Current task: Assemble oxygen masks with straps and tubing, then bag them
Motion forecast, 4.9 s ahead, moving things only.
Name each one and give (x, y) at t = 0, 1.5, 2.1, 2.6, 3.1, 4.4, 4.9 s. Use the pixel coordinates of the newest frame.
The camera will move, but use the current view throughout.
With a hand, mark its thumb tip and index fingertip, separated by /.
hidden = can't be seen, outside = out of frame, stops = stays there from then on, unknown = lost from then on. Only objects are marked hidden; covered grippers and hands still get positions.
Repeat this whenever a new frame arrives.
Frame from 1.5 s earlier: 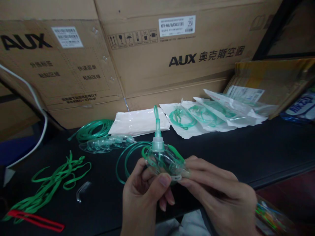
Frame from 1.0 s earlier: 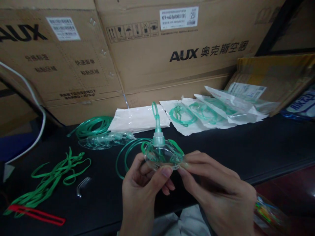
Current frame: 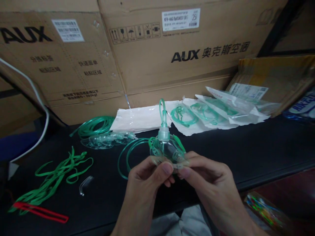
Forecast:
oxygen mask with green strap and tubing: (165, 151) (169, 156) (167, 157) (169, 158) (176, 158) (179, 165) (175, 160)
left hand: (175, 160)/(169, 173) (170, 166)/(172, 176) (178, 170)/(177, 180) (179, 178)/(183, 181) (168, 169)/(184, 185) (174, 180)/(178, 188) (173, 182)/(176, 172)
right hand: (177, 170)/(178, 170) (189, 165)/(187, 180) (186, 170)/(182, 177) (191, 174)/(183, 184) (198, 166)/(183, 174) (193, 180)/(182, 176) (189, 173)/(183, 176)

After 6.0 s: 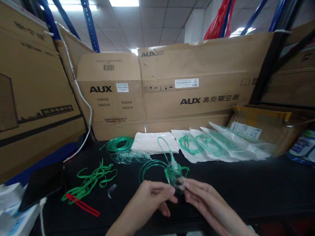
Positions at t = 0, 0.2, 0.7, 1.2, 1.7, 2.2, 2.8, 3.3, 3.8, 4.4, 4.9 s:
oxygen mask with green strap and tubing: (172, 174) (171, 186) (170, 188) (169, 182) (170, 179) (176, 182) (193, 178) (199, 176) (197, 173) (197, 174) (197, 176)
left hand: (176, 188)/(177, 197) (154, 182)/(151, 199) (144, 176)/(142, 167) (153, 178)/(150, 180) (161, 177)/(162, 158) (166, 164)/(166, 171) (182, 170)/(184, 169) (190, 161)/(192, 160) (176, 144)/(172, 140) (175, 144)/(171, 141) (173, 144)/(169, 140)
right hand: (185, 182)/(180, 183) (192, 184)/(186, 182) (190, 196)/(190, 210) (186, 168)/(184, 171) (172, 177)/(174, 158) (179, 179)/(178, 162) (193, 168)/(196, 162) (201, 164)/(203, 155) stops

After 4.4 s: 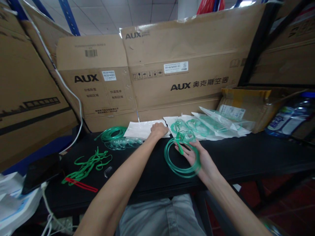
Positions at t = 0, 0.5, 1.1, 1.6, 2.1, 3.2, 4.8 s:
oxygen mask with green strap and tubing: (183, 151) (182, 153) (198, 156) (187, 168) (183, 174) (180, 178) (184, 175)
white and clear packaging pouch: (146, 129) (146, 129) (152, 132) (157, 143) (156, 138) (157, 131) (166, 149)
left hand: (166, 130)/(163, 127) (164, 129)/(161, 126) (165, 135)/(164, 134) (174, 147)/(177, 146) (174, 148)/(178, 141) (177, 158)/(178, 157) (182, 163)/(185, 162)
right hand: (187, 143)/(189, 132) (186, 143)/(189, 133) (204, 145)/(204, 131) (186, 156)/(189, 146) (178, 166)/(176, 151) (177, 162)/(173, 155) (193, 181)/(189, 174)

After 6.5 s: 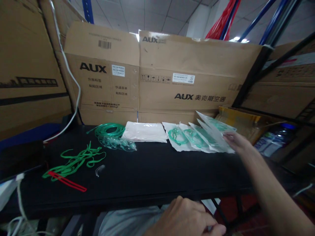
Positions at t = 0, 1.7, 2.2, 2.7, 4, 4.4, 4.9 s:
metal nose clip: hidden hidden hidden hidden (98, 171) (102, 171) (118, 170)
left hand: (220, 231)/(214, 235) (207, 170)/(206, 171) unknown
right hand: (224, 123)/(224, 122) (219, 140)/(222, 147) unknown

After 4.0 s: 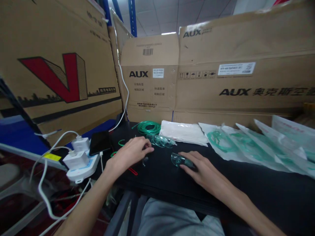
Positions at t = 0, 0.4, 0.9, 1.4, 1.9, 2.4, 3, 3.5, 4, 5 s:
clear green oxygen mask shell: (182, 161) (183, 160) (183, 162) (184, 163) (185, 164) (186, 165) (186, 168) (188, 170) (187, 175) (197, 168)
metal nose clip: (145, 161) (147, 161) (160, 164) (166, 160) (171, 155) (178, 162) (179, 165) (180, 167) (183, 164) (189, 159)
left hand: (154, 149)/(152, 150) (146, 158)/(147, 160) (158, 160)/(156, 163) (166, 169)/(169, 172) (171, 165)/(175, 160) (178, 167)/(181, 159) (177, 170)/(180, 171) (183, 173)/(184, 163) (179, 168)/(184, 172) (188, 160)/(187, 169)
right hand: (183, 166)/(177, 156) (183, 165)/(178, 156) (185, 167)/(179, 155) (186, 169)/(180, 153) (187, 168)/(183, 156) (188, 172)/(180, 161) (188, 171)/(180, 161) (188, 174)/(182, 166) (186, 177)/(180, 168) (195, 163)/(189, 156)

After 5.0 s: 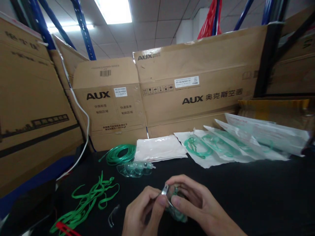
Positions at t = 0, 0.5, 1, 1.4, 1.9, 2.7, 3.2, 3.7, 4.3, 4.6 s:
clear green oxygen mask shell: (176, 203) (175, 203) (177, 207) (178, 209) (179, 212) (182, 221) (182, 221) (180, 217) outside outside
metal nose clip: (165, 192) (170, 199) (171, 200) (172, 201) (173, 203) (178, 212) (179, 216) (185, 224) outside outside
left hand: (164, 195)/(168, 208) (167, 201)/(169, 211) (165, 201)/(170, 200) (166, 201)/(171, 199) (169, 203)/(171, 203) (171, 218)/(176, 221) (170, 219)/(174, 224) unknown
right hand: (171, 201)/(165, 187) (177, 203)/(173, 192) (178, 201)/(175, 200) (177, 203)/(181, 206) (175, 209)/(179, 208) (181, 220)/(179, 215) (182, 220)/(178, 219) (183, 214)/(183, 224) (189, 230)/outside (189, 235)/outside

